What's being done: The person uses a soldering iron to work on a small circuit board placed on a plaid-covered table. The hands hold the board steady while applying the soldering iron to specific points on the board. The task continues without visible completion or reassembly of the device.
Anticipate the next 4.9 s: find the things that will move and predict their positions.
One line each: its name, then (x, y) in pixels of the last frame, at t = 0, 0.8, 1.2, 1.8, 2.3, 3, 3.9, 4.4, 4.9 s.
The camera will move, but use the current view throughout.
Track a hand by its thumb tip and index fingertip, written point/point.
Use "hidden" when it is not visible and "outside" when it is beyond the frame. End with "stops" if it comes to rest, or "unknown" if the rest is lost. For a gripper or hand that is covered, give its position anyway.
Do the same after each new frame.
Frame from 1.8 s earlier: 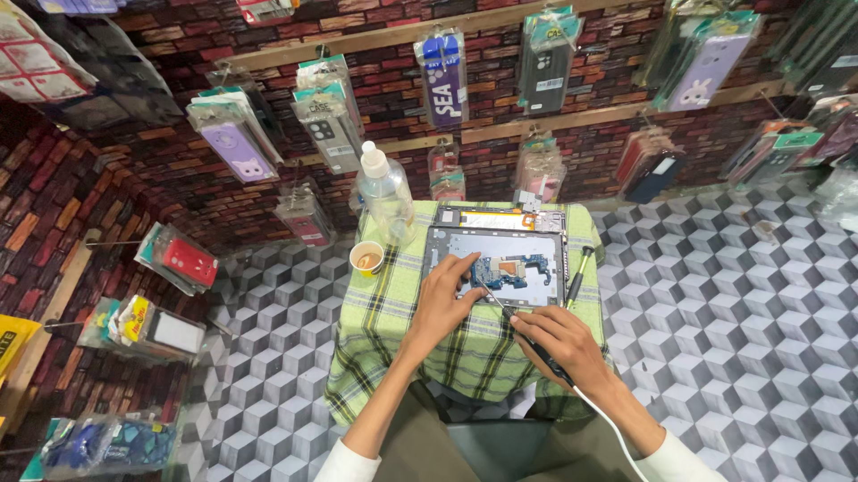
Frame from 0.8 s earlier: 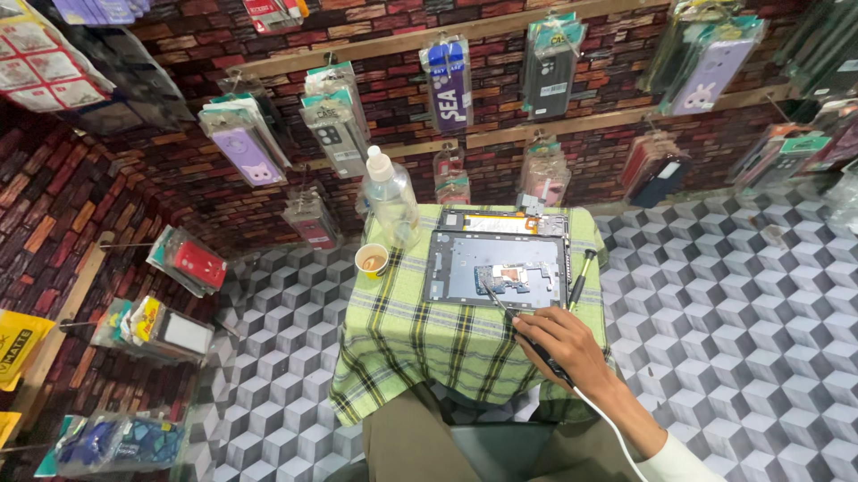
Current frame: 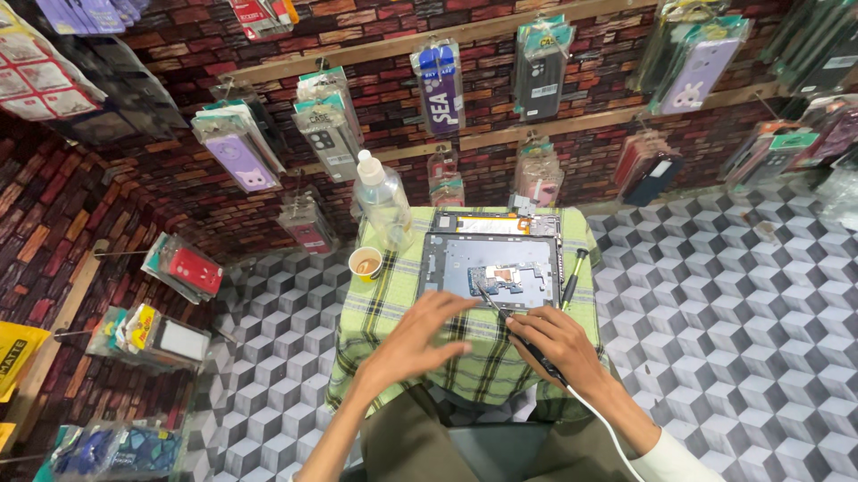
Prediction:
left hand: (468, 352)/(476, 301) (475, 298)/(475, 263) (476, 297)/(473, 266) (475, 300)/(480, 259) (479, 303)/(474, 258) (480, 302)/(474, 264) stops

